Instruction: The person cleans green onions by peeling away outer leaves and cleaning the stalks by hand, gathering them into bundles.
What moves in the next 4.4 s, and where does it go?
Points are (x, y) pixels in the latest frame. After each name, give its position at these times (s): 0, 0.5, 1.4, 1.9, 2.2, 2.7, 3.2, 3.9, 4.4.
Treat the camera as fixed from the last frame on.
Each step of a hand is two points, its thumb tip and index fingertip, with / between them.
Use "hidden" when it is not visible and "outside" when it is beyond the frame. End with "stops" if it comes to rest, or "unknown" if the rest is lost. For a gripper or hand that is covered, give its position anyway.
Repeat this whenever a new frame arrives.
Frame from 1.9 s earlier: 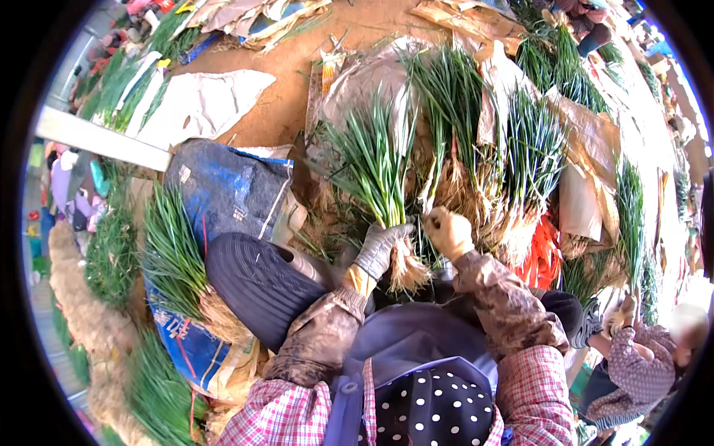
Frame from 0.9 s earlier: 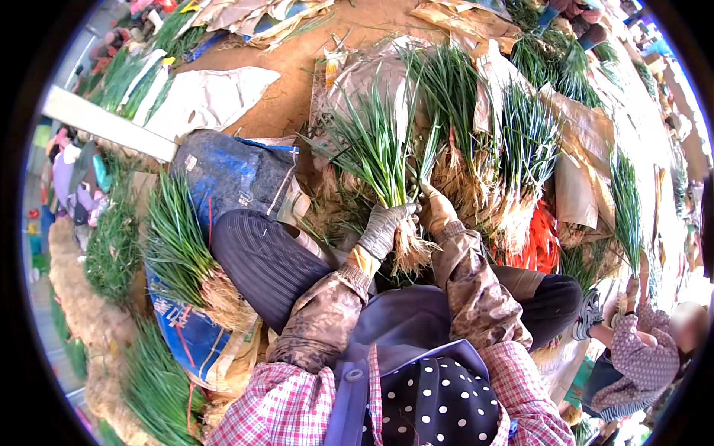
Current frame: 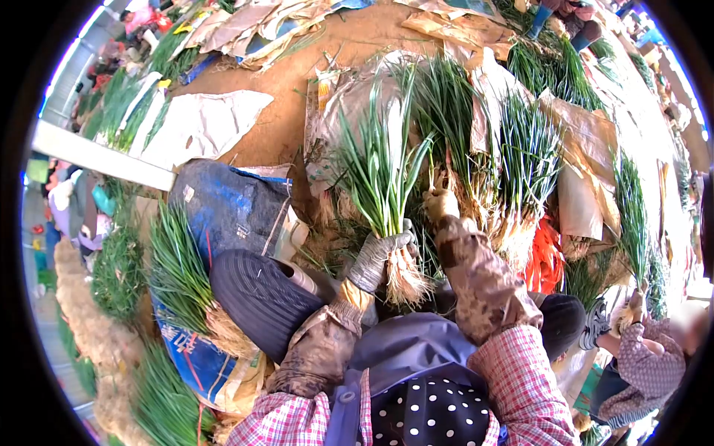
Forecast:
large bunch of green onions: (383, 201) (379, 203) (393, 208) (394, 215) (395, 217) (389, 221) (392, 210) (384, 203) (372, 198)
left hand: (406, 238)/(410, 224) (402, 233)/(399, 224) (413, 244)/(417, 234) (420, 252)/(418, 253) (418, 254)/(420, 249) (416, 259)/(418, 252) (418, 257)/(419, 251) (409, 249)/(412, 230) (396, 236)/(402, 228)
right hand: (423, 194)/(428, 196) (412, 219)/(404, 224) (471, 209)/(477, 207) (424, 225)/(425, 228) (420, 242)/(419, 244) (457, 229)/(467, 230) (422, 232)/(423, 235) (419, 242)/(412, 246) (443, 142)/(450, 142)

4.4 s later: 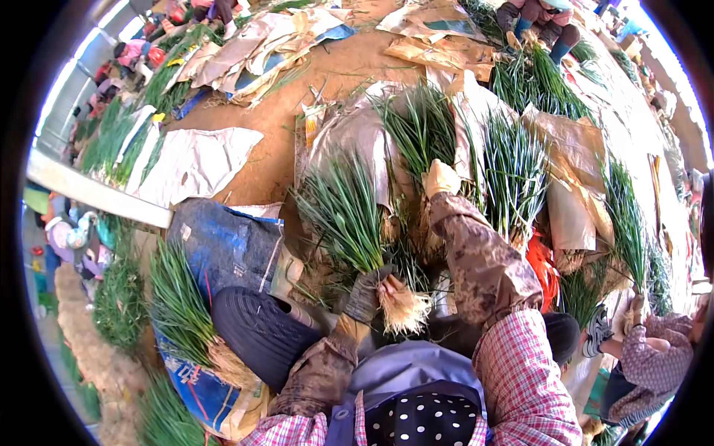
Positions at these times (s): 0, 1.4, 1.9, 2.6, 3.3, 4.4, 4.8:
right hand: (427, 175)/(433, 174) (421, 204)/(427, 203) (401, 253)/(394, 260) (400, 254)/(397, 252) (427, 235)/(429, 235) (409, 265)/(413, 264) (438, 219)/(444, 218)

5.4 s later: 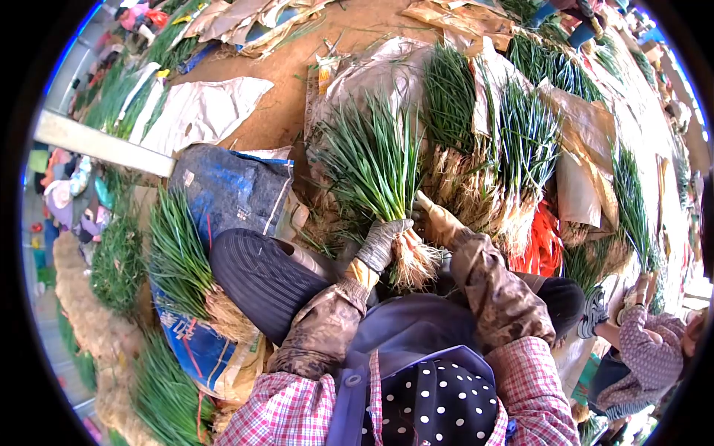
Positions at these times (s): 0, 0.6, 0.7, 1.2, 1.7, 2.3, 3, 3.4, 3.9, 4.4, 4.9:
large bunch of green onions: (386, 190) (388, 191) (395, 190) (400, 191) (404, 200) (402, 197) (367, 163) (378, 179) (385, 183) (391, 182) (392, 187)
left hand: (410, 223)/(411, 221) (411, 225)/(414, 214) (416, 226)/(419, 215) (420, 231)/(425, 221) (420, 233)/(428, 231) (413, 233)/(426, 229) (391, 233)/(413, 188) (402, 212)/(409, 207) (404, 214)/(413, 211) (408, 224)/(420, 213) (408, 221)/(419, 221)
right hand: (417, 194)/(402, 205) (412, 213)/(408, 214) (414, 223)/(407, 221) (469, 197)/(474, 191) (440, 241)/(438, 233) (446, 202)/(427, 197) (452, 149)/(461, 151) (438, 160)/(439, 161) (422, 191)/(413, 195) (419, 216)/(420, 210) (475, 159)/(485, 161)

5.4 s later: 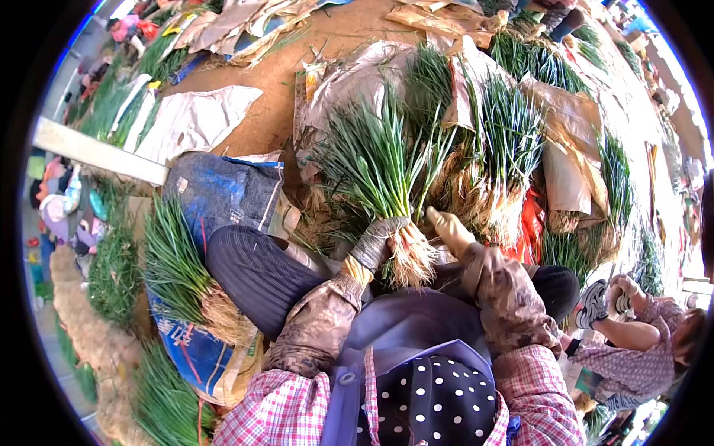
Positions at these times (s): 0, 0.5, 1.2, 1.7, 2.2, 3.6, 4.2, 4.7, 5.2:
large bunch of green onions: (386, 190) (386, 190) (374, 176) (373, 180) (395, 196) (393, 191) (378, 177) (389, 192) (394, 195)
left hand: (404, 220)/(408, 221) (403, 227)/(412, 223) (390, 206)/(399, 193) (389, 207)/(399, 197) (409, 226)/(415, 227) (405, 225)/(418, 223) (395, 216)/(412, 203) (405, 225)/(415, 223) (408, 228)/(414, 237)
right hand: (428, 210)/(422, 220) (408, 204)/(405, 205) (451, 142)/(466, 150) (456, 170)/(457, 177) (438, 199)/(432, 200) (424, 194)/(414, 195) (429, 210)/(438, 205) (428, 223)/(429, 217) (419, 207)/(423, 208)

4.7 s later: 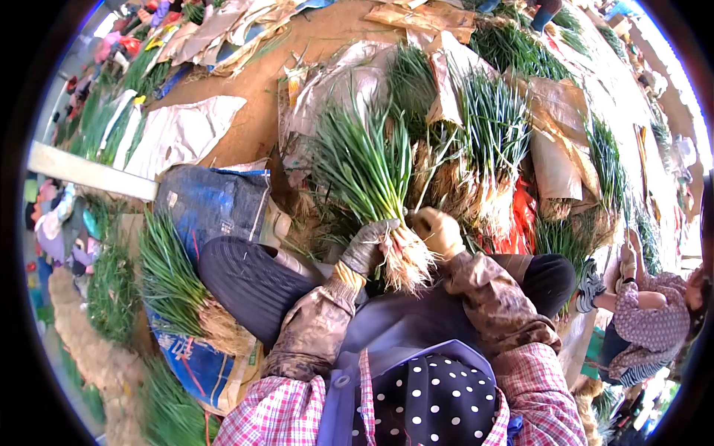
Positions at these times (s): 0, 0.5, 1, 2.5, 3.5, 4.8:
large bunch of green onions: (376, 192) (381, 194) (378, 192) (93, 279) (182, 280) (182, 280)
left hand: (394, 224)/(403, 222) (397, 226)/(403, 235) (391, 223)/(403, 219) (114, 301)/(116, 288) (167, 274)/(150, 273) (466, 199)/(464, 186)
right hand: (417, 220)/(418, 214) (408, 205)/(411, 206) (424, 200)/(419, 207) (376, 260)/(372, 252) (519, 265)/(544, 228) (471, 301)/(474, 297)

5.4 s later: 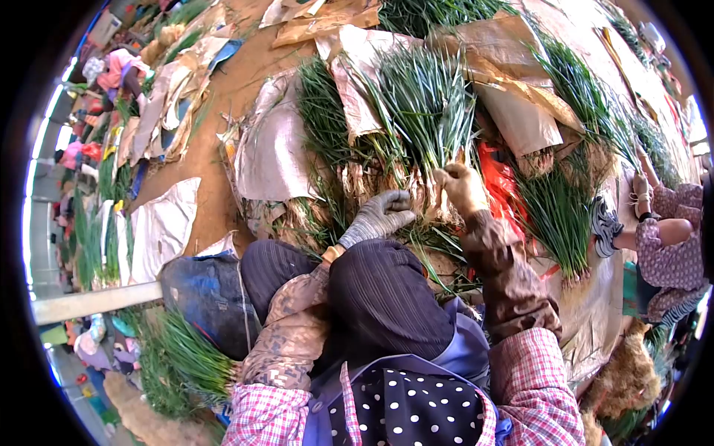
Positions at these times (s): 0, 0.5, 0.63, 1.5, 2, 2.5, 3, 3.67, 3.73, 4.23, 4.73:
small bunch of green onions: hidden (421, 168) (417, 172) (391, 168) (396, 173) (326, 147) (346, 172) (352, 174) (355, 176) (340, 169) (331, 182)
left hand: (414, 216)/(407, 196) (410, 214)/(409, 223) (404, 213)/(404, 218) (391, 212)/(385, 212) (389, 217)/(387, 214) (349, 186)/(350, 183) (383, 213)/(384, 215) (379, 218)/(374, 215) (377, 219)/(375, 214) (358, 208)/(356, 199) (361, 215)/(362, 213)
right hand: (433, 176)/(442, 174) (426, 185)/(419, 190) (426, 182)/(421, 190) (422, 259)/(428, 262) (398, 204)/(390, 211) (408, 232)/(409, 228) (394, 229)/(399, 229) (393, 194)/(389, 194) (391, 194)/(385, 193) (398, 193)/(394, 195) (469, 314)/(467, 307)

